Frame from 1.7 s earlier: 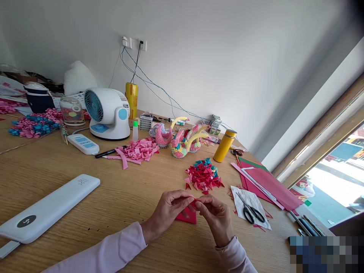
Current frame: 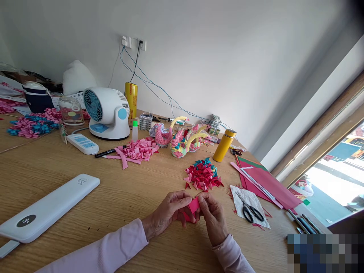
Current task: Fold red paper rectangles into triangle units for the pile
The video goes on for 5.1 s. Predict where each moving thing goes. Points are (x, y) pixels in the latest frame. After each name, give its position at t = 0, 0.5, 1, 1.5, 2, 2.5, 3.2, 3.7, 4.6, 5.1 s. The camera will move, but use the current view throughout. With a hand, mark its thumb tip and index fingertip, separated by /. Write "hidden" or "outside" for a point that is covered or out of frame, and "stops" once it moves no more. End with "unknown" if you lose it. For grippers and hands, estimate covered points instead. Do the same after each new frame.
small red paper piece: (194, 205) (194, 207) (193, 208) (196, 197) (189, 192) (188, 193) (190, 195) (191, 196) (192, 195) (195, 202)
left hand: (193, 197)/(196, 207) (193, 202)/(196, 203) (191, 201)/(197, 203) (194, 200)/(191, 203) (186, 188)/(191, 201) (191, 194)/(189, 204) (193, 198)/(193, 206) (194, 199)/(192, 203) (193, 198)/(195, 201) (194, 202)/(195, 208)
right hand: (200, 198)/(195, 202) (198, 198)/(194, 201) (198, 198)/(195, 196) (202, 197)/(195, 198) (199, 205)/(192, 203) (198, 207)/(191, 204) (197, 201)/(196, 203) stops

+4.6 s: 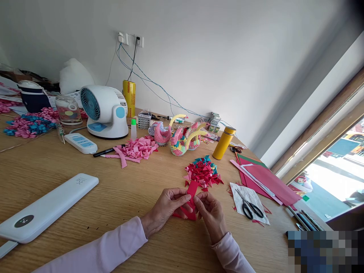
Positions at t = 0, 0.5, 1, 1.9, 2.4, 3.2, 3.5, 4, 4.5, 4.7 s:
small red paper piece: (192, 193) (194, 200) (190, 203) (190, 203) (191, 205) stops
left hand: (193, 196)/(195, 199) (193, 200)/(194, 206) (192, 197)/(191, 206) (191, 197)/(190, 205) (192, 198)/(193, 208) (194, 200)/(193, 201) (192, 199)/(191, 203) (193, 197)/(191, 204) (192, 198)/(190, 205) (193, 199)/(193, 204)
right hand: (195, 198)/(195, 201) (198, 197)/(197, 193) (196, 203)/(194, 205) (195, 205)/(192, 208) (195, 200)/(191, 202) (196, 198)/(193, 203) (195, 198)/(191, 207) stops

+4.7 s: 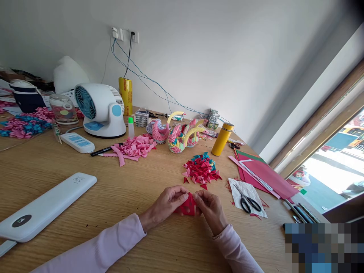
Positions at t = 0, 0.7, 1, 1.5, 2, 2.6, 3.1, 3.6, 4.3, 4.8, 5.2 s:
small red paper piece: (190, 202) (191, 200) (191, 201) (192, 200) (191, 194) (194, 193) (193, 194) (192, 197) (192, 192) stops
left hand: (191, 195)/(191, 200) (192, 197)/(191, 197) (191, 198)/(191, 197) (190, 195)/(191, 195) (190, 193)/(188, 189) (193, 198)/(194, 193) (192, 197)/(192, 197) (192, 197)/(190, 202) stops

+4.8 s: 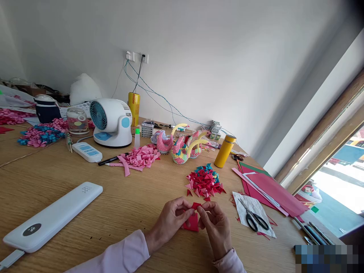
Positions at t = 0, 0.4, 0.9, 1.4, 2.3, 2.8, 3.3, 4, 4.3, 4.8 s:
small red paper piece: (196, 206) (195, 207) (194, 204) (194, 205) (186, 200) (193, 197) (191, 201) stops
left hand: (195, 211)/(193, 214) (196, 211)/(194, 213) (190, 199)/(192, 205) (191, 202)/(194, 206) (185, 192)/(184, 196) (187, 202)/(186, 195) (189, 202)/(190, 199) (192, 204)/(195, 208) stops
right hand: (199, 209)/(202, 210) (198, 209)/(201, 212) (199, 208)/(201, 211) (199, 209)/(201, 211) (201, 200)/(200, 200) (196, 199)/(197, 205) (193, 206)/(195, 213) (195, 205)/(194, 210) (199, 203)/(196, 209) (198, 204)/(194, 207)

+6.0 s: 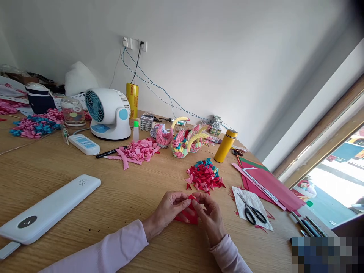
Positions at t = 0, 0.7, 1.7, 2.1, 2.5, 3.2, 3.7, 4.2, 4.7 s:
left hand: (194, 200)/(195, 204) (196, 206)/(199, 211) (194, 203)/(195, 207) (195, 202)/(194, 206) (194, 198)/(194, 204) (192, 197)/(194, 205) (195, 200)/(194, 206) (192, 196)/(189, 199) (194, 200)/(192, 201)
right hand: (194, 201)/(193, 197) (195, 201)/(195, 206) (195, 201)/(194, 205) (197, 202)/(193, 202) (194, 204)/(189, 202) (196, 199)/(199, 191) (196, 199)/(199, 192) (195, 199)/(196, 195) (194, 202)/(194, 200)

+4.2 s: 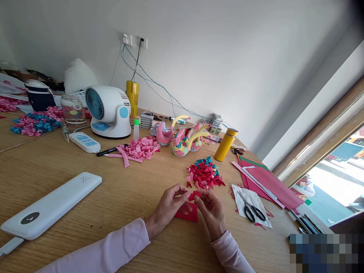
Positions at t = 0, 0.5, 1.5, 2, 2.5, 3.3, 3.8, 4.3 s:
small red paper piece: (194, 196) (194, 198) (193, 200) (193, 199) (190, 195) (188, 192) (189, 196) (191, 198)
left hand: (193, 193)/(189, 197) (195, 198)/(193, 199) (195, 199)/(193, 204) (192, 196)/(191, 202) (194, 197)/(191, 199) (193, 197)/(192, 199) (193, 202)/(193, 202) (195, 205)/(195, 205)
right hand: (196, 197)/(196, 193) (194, 200)/(194, 198) (196, 197)/(195, 193) (198, 198)/(196, 195) (191, 202)/(193, 198) (195, 203)/(191, 197) (194, 207)/(188, 202) (194, 205)/(191, 208)

